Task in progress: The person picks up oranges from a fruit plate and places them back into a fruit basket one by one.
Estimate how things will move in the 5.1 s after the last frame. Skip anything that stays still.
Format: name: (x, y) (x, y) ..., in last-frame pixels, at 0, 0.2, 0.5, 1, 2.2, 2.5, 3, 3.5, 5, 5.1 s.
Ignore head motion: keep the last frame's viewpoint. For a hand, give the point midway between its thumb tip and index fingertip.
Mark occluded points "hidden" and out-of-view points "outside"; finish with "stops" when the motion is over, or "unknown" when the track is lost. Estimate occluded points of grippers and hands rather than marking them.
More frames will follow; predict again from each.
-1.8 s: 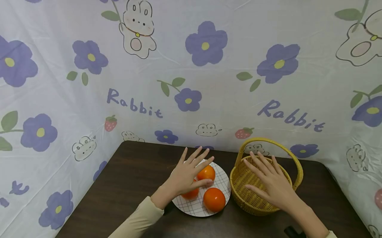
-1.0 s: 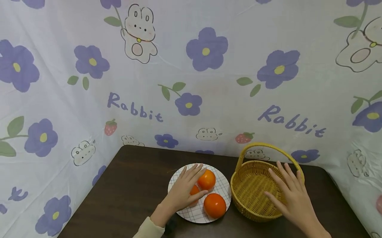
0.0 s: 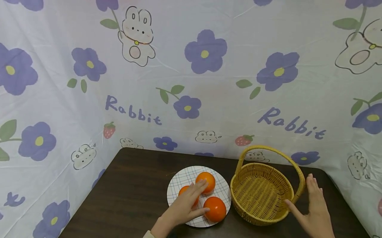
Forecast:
orange: (215, 210) (215, 210) (215, 210) (215, 210) (215, 210) (216, 209) (217, 205) (221, 201) (238, 190) (240, 190)
left hand: (209, 189) (209, 190) (210, 193) (215, 198) (218, 200) (219, 200) (220, 197) (224, 193) (240, 181) (241, 181)
right hand: (289, 182) (290, 183) (290, 185) (283, 187) (281, 189) stops

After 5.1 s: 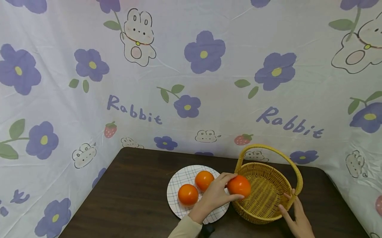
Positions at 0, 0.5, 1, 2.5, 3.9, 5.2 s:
orange: (239, 188) (241, 187) (242, 185) (248, 187) (245, 190) (245, 190)
left hand: (240, 179) (242, 177) (244, 176) (250, 179) (250, 177) (240, 180)

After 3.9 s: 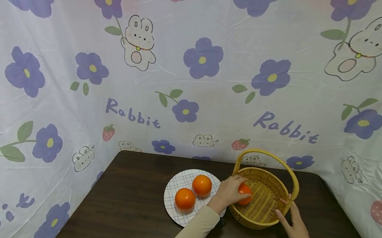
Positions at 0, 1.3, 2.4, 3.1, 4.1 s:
left hand: (247, 181) (237, 184) (214, 182) (198, 183) (192, 188)

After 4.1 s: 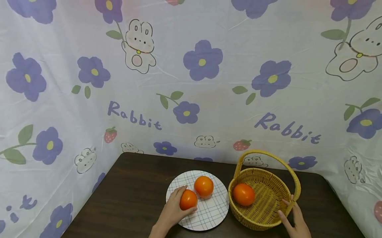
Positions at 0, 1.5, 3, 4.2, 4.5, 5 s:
orange: (187, 200) (201, 197) (226, 199) (240, 201) (244, 202) (250, 204)
left hand: (194, 189) (207, 188) (230, 190) (243, 191) (247, 192) (252, 194)

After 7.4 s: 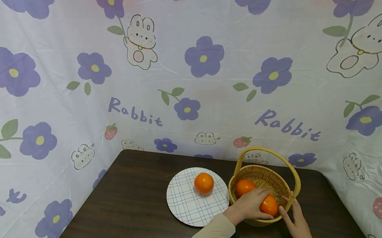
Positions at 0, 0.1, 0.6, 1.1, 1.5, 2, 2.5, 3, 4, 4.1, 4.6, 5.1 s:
left hand: (268, 196) (268, 196) (268, 198) (266, 197) (257, 191) (237, 180) (221, 174) (211, 173) (207, 175) (207, 175) (208, 175) (211, 174)

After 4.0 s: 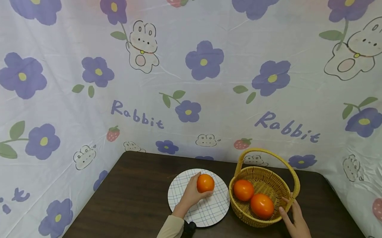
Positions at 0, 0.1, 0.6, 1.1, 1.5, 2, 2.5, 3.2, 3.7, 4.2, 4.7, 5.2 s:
orange: (205, 184) (205, 184) (206, 185) (209, 183) (213, 180) (221, 181) (228, 183) (237, 188) (243, 192) (244, 194) (246, 196) (247, 198)
left hand: (208, 176) (207, 176) (209, 176) (212, 175) (215, 173) (222, 173) (230, 175) (239, 179) (243, 183) (244, 184) (247, 187) (248, 189)

